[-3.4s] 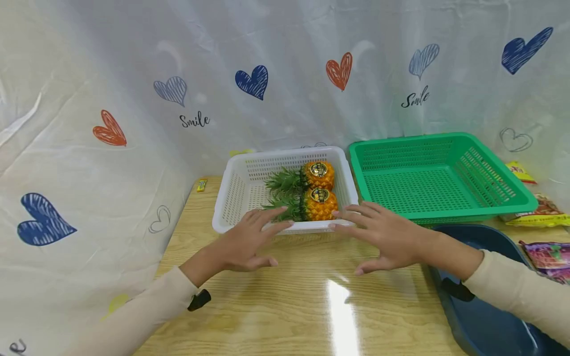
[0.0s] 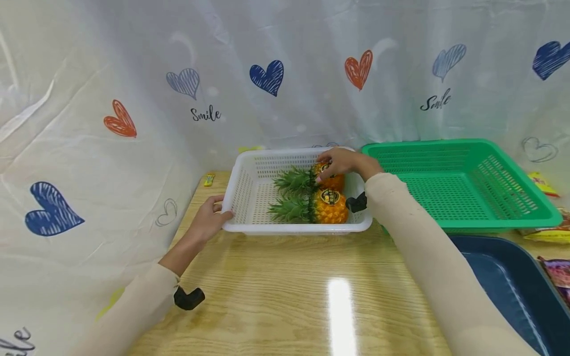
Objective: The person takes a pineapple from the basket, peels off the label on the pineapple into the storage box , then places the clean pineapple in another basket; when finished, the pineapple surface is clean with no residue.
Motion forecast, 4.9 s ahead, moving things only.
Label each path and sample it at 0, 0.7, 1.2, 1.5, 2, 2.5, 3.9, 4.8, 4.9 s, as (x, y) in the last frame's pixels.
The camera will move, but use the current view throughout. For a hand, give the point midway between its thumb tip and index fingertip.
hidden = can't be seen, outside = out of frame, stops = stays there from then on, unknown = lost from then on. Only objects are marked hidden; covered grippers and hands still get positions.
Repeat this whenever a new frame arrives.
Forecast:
small orange pineapple with green crown: (317, 177) (317, 177) (317, 176) (316, 177) (316, 177) (316, 177) (315, 177) (313, 167) (313, 165)
round black and yellow label: (324, 167) (324, 167) (324, 167) (324, 167) (324, 167) (324, 167) (324, 167) (324, 158) (325, 155)

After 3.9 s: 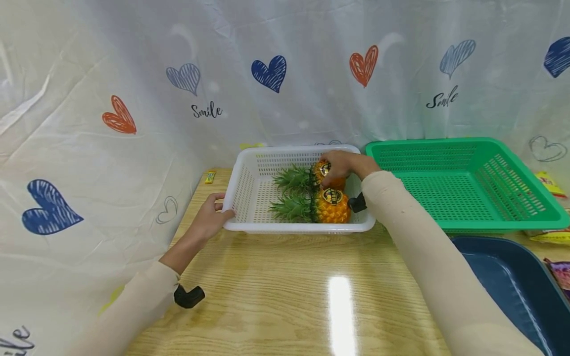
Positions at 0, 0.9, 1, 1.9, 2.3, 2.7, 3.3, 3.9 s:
small orange pineapple with green crown: (318, 176) (315, 166) (316, 163) (331, 169) (334, 197) (337, 215) (338, 253) (334, 277)
round black and yellow label: (325, 168) (326, 157) (328, 153) (347, 159) (352, 187) (360, 207) (362, 244) (357, 268)
right hand: (317, 173) (317, 160) (317, 158) (332, 165) (335, 191) (340, 212) (341, 246) (337, 273)

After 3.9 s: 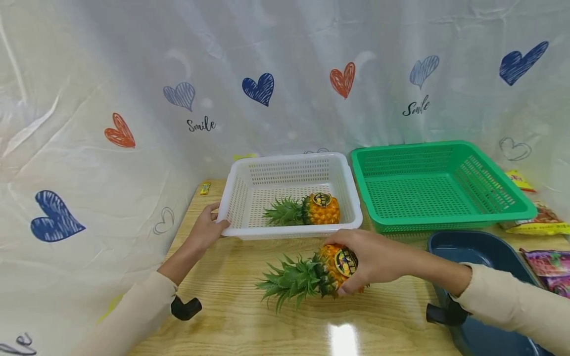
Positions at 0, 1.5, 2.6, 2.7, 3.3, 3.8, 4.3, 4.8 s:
small orange pineapple with green crown: (324, 272) (318, 261) stops
round black and yellow label: (346, 262) (334, 256) stops
left hand: (223, 211) (223, 212) (222, 209) (218, 206) (234, 207) (283, 251) (299, 261) (300, 264)

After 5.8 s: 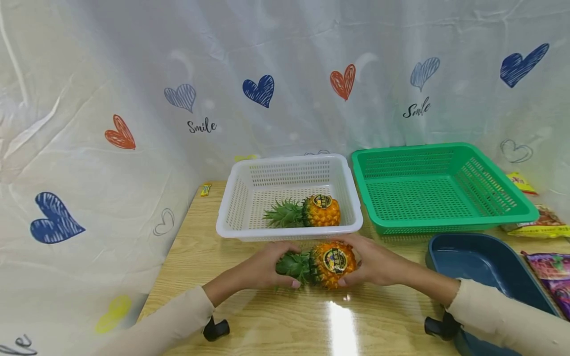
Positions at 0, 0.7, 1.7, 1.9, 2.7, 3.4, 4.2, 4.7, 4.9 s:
round black and yellow label: (335, 260) (335, 260) (335, 262) (335, 262) (335, 264) (334, 263) (342, 254) (353, 258) (360, 261)
right hand: (332, 261) (342, 252) (331, 254) (330, 255) (335, 260) (335, 259) (335, 249) (351, 252) (358, 256)

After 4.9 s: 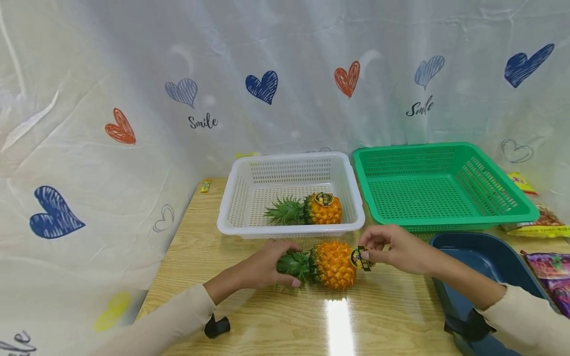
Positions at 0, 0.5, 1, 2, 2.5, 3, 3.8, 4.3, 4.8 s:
round black and yellow label: (362, 259) (378, 265) (400, 264) (447, 258) (453, 261) (446, 261) stops
right hand: (360, 254) (380, 262) (401, 259) (450, 254) (455, 255) (446, 256) (449, 253) (451, 247) (392, 253)

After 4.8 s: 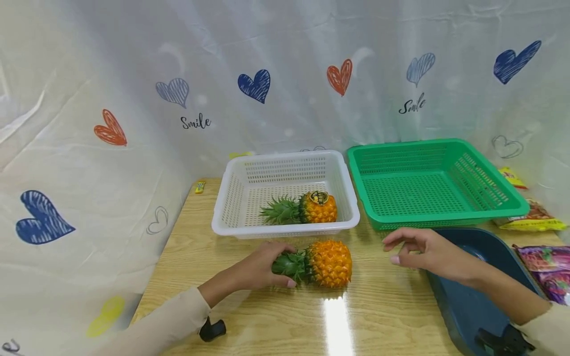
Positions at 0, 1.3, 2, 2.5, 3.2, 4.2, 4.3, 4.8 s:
small orange pineapple with green crown: (316, 264) (315, 261) (315, 260) (319, 264) (351, 261) (406, 198) (407, 195) (407, 183)
left hand: (295, 267) (295, 266) (295, 265) (296, 264) (274, 238) (268, 236) stops
right hand: (387, 250) (321, 258) (317, 258) (323, 259) (355, 252) (412, 191) (414, 186) (414, 175)

